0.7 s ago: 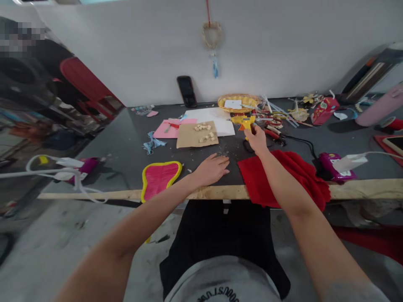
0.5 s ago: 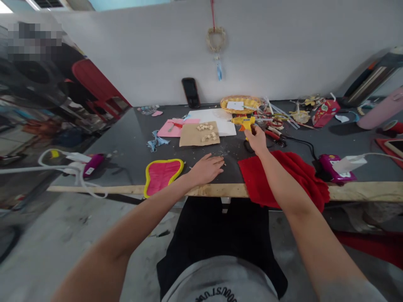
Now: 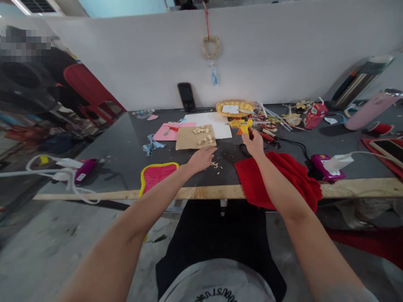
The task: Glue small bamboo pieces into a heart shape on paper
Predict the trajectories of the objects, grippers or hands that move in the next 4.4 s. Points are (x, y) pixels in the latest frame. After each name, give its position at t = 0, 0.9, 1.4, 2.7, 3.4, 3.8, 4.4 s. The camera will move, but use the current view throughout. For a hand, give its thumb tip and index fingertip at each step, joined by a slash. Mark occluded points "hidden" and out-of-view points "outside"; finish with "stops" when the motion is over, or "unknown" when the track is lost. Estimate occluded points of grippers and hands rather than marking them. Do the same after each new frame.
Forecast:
yellow hot glue gun: (246, 128) (244, 133) (242, 131) (227, 136) (225, 138) (225, 138) (229, 133)
left hand: (212, 155)/(218, 149) (220, 162)/(221, 165) (211, 156)/(212, 158) (215, 165)/(216, 165) (212, 167)/(214, 167) (212, 167)/(215, 167) (207, 146)/(210, 148)
right hand: (243, 134)/(245, 129) (241, 142)/(247, 136) (238, 138)/(245, 135) (224, 140)/(223, 145) (221, 141)/(222, 147) (222, 141)/(222, 148) (227, 137)/(225, 143)

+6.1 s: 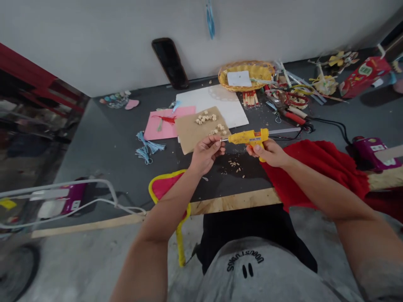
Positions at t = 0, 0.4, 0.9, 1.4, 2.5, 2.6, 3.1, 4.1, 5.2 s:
yellow hot glue gun: (251, 138) (251, 138) (250, 139) (262, 121) (254, 122) stops
small bamboo piece cluster: (221, 141) (221, 141) (220, 141) (217, 139) (220, 142) (220, 142) (226, 148) stops
left hand: (222, 143)/(220, 140) (223, 143)/(221, 140) (222, 142)/(220, 140) (218, 141)/(218, 139) (219, 143)/(220, 140) (220, 143)/(220, 141) (228, 149)/(227, 147) stops
right hand: (255, 146)/(251, 156) (255, 146)/(253, 156) (254, 148)/(252, 157) (265, 121)/(261, 131) (238, 163)/(235, 165) (238, 164)/(236, 165) (234, 150)/(231, 150) (232, 151)/(229, 148) (232, 150)/(231, 150)

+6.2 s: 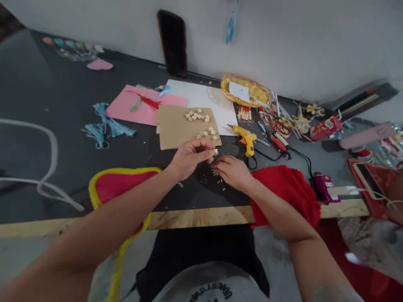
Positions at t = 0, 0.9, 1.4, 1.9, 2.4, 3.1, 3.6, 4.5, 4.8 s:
small bamboo piece cluster: (216, 152) (219, 160) (221, 161) (220, 161) (220, 159) (231, 151) (228, 155) stops
left hand: (218, 153)/(213, 149) (221, 161)/(219, 158) (220, 164)/(220, 161) (221, 162)/(220, 159) (221, 161)/(220, 157) (219, 163)/(218, 152) (216, 160)/(214, 149) (215, 157)/(211, 143) (215, 157)/(212, 143)
right hand: (214, 168)/(213, 168) (227, 158)/(225, 159) (225, 160)/(224, 154) (222, 162)/(222, 161) (220, 164)/(221, 159) (232, 155)/(232, 153) (229, 158)/(229, 157) stops

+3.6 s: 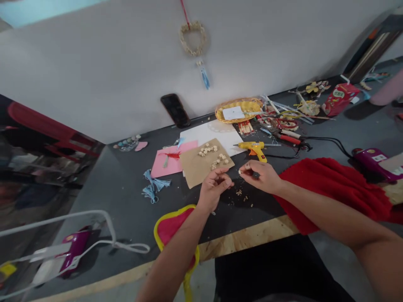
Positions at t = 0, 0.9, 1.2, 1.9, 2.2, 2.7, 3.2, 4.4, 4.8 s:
small bamboo piece cluster: (240, 172) (239, 172) (239, 172) (240, 172) (239, 172) (236, 177) (235, 179) stops
left hand: (232, 181)/(227, 171) (230, 178)/(223, 167) (230, 178)/(224, 167) (230, 180)/(222, 163) (229, 178)/(221, 163) (234, 180)/(227, 165) (234, 180)/(229, 165) stops
right hand: (242, 174)/(242, 173) (242, 176)/(240, 174) (241, 175)/(240, 174) (242, 175)/(240, 174) (241, 176)/(240, 175) (240, 179)/(238, 179) (238, 181)/(237, 181) (237, 189)/(235, 185) (238, 186)/(236, 186)

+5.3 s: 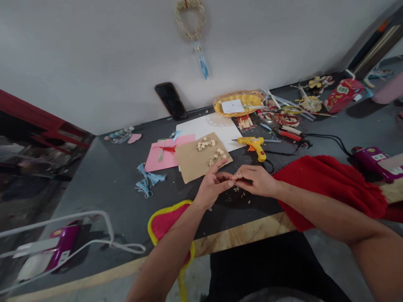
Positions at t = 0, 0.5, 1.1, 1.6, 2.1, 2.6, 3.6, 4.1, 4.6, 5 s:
yellow hot glue gun: (254, 144) (254, 144) (254, 144) (254, 144) (254, 144) (254, 144) (254, 144) (254, 144) (263, 121) (266, 133)
small bamboo piece cluster: (234, 179) (233, 178) (233, 179) (233, 178) (233, 179) (232, 180) (232, 181) (229, 173) (224, 171) (222, 169)
left hand: (234, 183)/(227, 160) (234, 182)/(226, 160) (234, 181)/(226, 159) (233, 180)/(226, 159) (233, 181)/(227, 160) (234, 183)/(228, 161) (235, 184)/(229, 162) (227, 173)/(226, 170) (224, 171)/(225, 170) (222, 172)/(220, 168)
right hand: (236, 183)/(234, 182) (236, 184)/(233, 182) (237, 178)/(236, 180) (238, 179)/(236, 179) (241, 172)/(242, 177) (235, 184)/(232, 182) (234, 185)/(233, 184) (252, 155)/(260, 142) (264, 140)/(266, 126) (259, 146)/(258, 141)

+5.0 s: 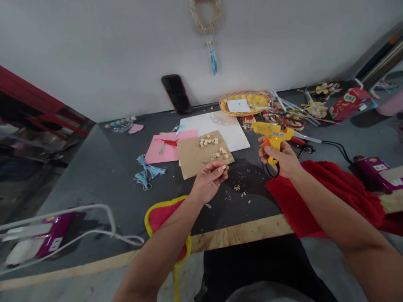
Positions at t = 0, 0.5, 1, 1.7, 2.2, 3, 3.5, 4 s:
yellow hot glue gun: (274, 134) (250, 159) (248, 160) (248, 160) (248, 161) (258, 145) stops
small bamboo piece cluster: (225, 167) (217, 161) (218, 164) (217, 164) (217, 163) (220, 164) (223, 167) (231, 174)
left hand: (225, 169)/(223, 166) (217, 164)/(214, 161) (219, 166)/(215, 163) (218, 165)/(215, 163) (217, 165)/(214, 163) (221, 165)/(217, 164) (223, 169)/(221, 166) (230, 174)/(229, 172)
right hand: (265, 147)/(263, 142) (254, 169)/(250, 177) (252, 172)/(251, 179) (252, 171)/(252, 177) (251, 173)/(250, 177) (264, 144)/(268, 150) (242, 197)/(240, 197) (243, 172)/(239, 174)

